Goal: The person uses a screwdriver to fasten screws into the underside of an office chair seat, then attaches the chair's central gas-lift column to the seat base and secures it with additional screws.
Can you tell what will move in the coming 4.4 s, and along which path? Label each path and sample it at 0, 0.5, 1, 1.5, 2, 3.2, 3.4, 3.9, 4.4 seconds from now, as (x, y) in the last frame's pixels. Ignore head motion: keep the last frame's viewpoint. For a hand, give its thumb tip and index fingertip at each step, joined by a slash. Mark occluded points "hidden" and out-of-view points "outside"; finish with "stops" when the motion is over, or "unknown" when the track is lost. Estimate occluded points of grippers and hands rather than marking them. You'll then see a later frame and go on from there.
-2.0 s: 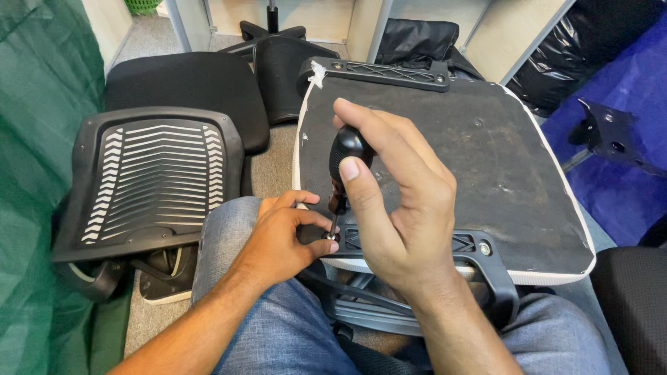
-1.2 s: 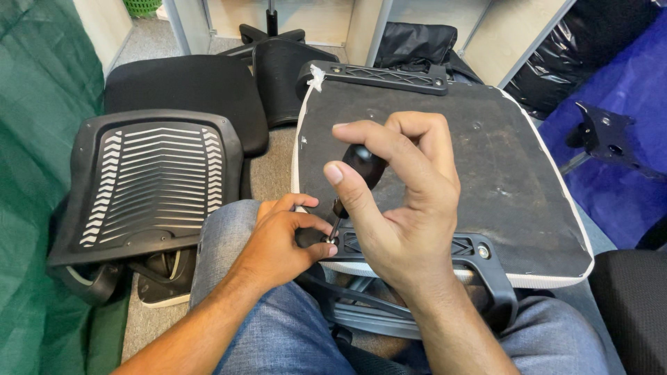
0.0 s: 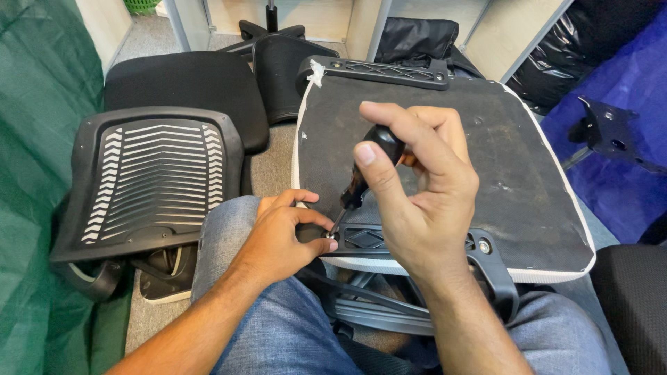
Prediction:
right hand: (363, 150)/(369, 110) (359, 152)/(372, 116) (357, 150)/(373, 114) (355, 158)/(371, 120) (384, 163)/(375, 113) (380, 165)/(363, 123) (354, 157)/(365, 127) (352, 161)/(362, 128) (346, 164)/(358, 123)

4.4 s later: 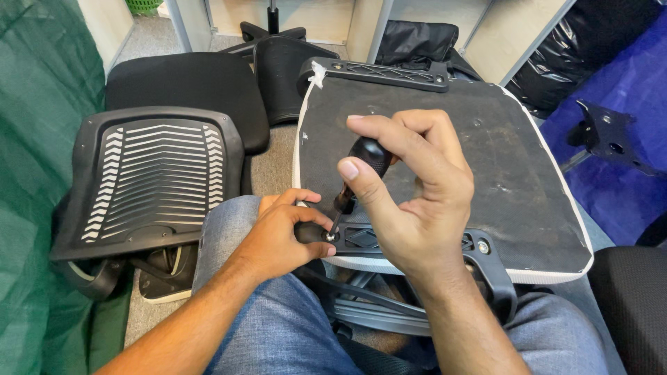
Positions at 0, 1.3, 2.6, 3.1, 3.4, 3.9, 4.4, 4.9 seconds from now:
right hand: (346, 163)/(359, 123) (338, 165)/(353, 119) (340, 156)/(347, 117) (328, 167)/(351, 119) (363, 154)/(360, 111) (389, 152)/(368, 105) (370, 149)/(379, 111) (361, 156)/(369, 127)

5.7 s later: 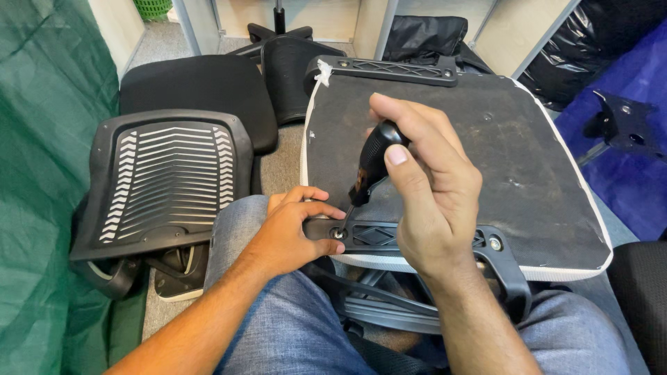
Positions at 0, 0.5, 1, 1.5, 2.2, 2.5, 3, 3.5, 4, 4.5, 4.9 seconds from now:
right hand: (392, 152)/(381, 106) (379, 149)/(376, 123) (378, 148)/(386, 116) (382, 151)/(371, 112) (370, 149)/(378, 118) (393, 151)/(376, 108) (376, 144)/(375, 113) (368, 156)/(374, 134) (373, 151)/(373, 117) (390, 153)/(381, 111) (391, 144)/(379, 110)

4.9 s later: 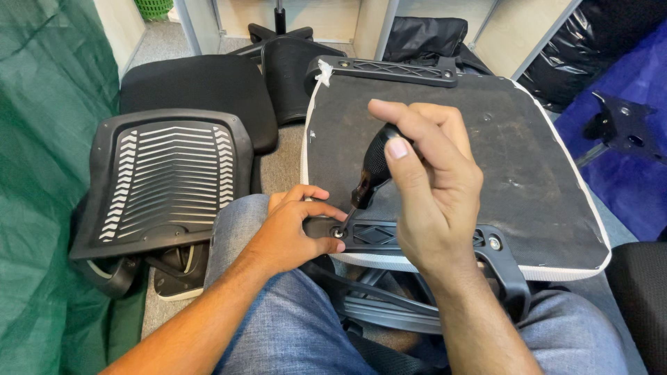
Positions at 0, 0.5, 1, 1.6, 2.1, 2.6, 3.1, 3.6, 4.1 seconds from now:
black and orange screwdriver: (374, 170) (373, 173) (370, 173) (368, 172) (359, 174) (363, 171) (369, 172) (378, 174) (371, 174)
right hand: (392, 144)/(380, 109) (379, 147)/(375, 125) (369, 151)/(371, 122) (368, 159)/(366, 123) (366, 169)/(354, 125) (383, 166)/(365, 123) (377, 151)/(369, 117) (369, 156)/(379, 128) (360, 160)/(369, 120)

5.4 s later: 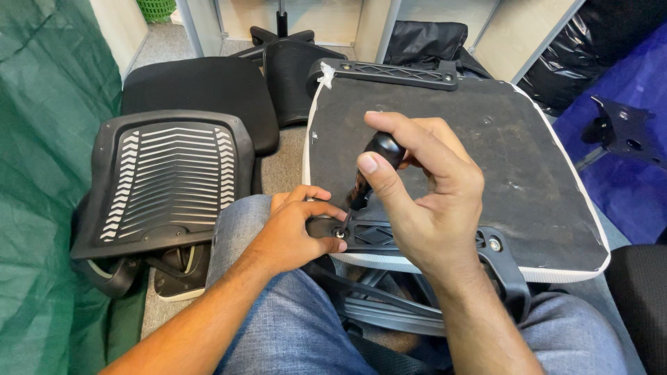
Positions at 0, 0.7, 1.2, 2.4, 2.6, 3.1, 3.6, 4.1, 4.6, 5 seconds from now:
right hand: (365, 157)/(372, 115) (384, 152)/(383, 109) (369, 161)/(379, 124) (372, 157)/(381, 131) (401, 159)/(386, 119) (398, 148)/(385, 125) (374, 156)/(382, 131) (380, 155)/(371, 116) (394, 161)/(384, 119) (376, 157)/(377, 123)

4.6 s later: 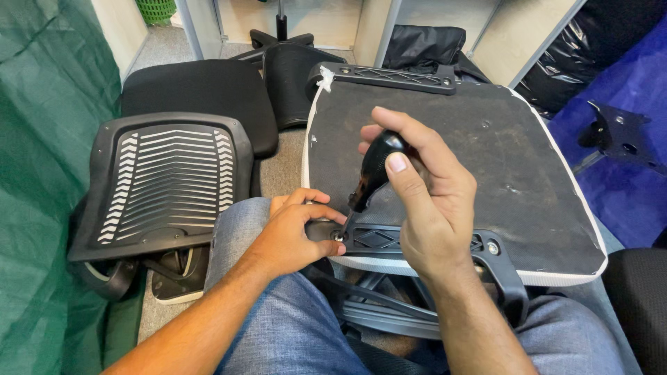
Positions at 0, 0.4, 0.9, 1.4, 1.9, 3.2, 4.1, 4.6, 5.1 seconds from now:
black and orange screwdriver: (373, 173) (377, 177) (376, 182) (398, 178) (472, 258) outside outside stops
black-handled screwdriver: hidden hidden hidden hidden hidden outside outside (531, 199) (442, 172)
silver screw: (339, 237) (340, 236) (341, 237) (342, 237) (352, 240) stops
left hand: (342, 256)/(344, 224) (343, 254)/(343, 225) (344, 255)/(343, 224) (343, 254)/(345, 223) (343, 252)/(348, 222) (397, 281)/(409, 236) (332, 250)/(331, 206) (338, 264)/(335, 220) (357, 229)/(361, 217)
right hand: (394, 164)/(385, 122) (376, 159)/(378, 126) (365, 170)/(374, 138) (377, 180)/(401, 122) (454, 244)/(465, 213) outside outside (556, 221)/(612, 185) (446, 189)/(512, 115)

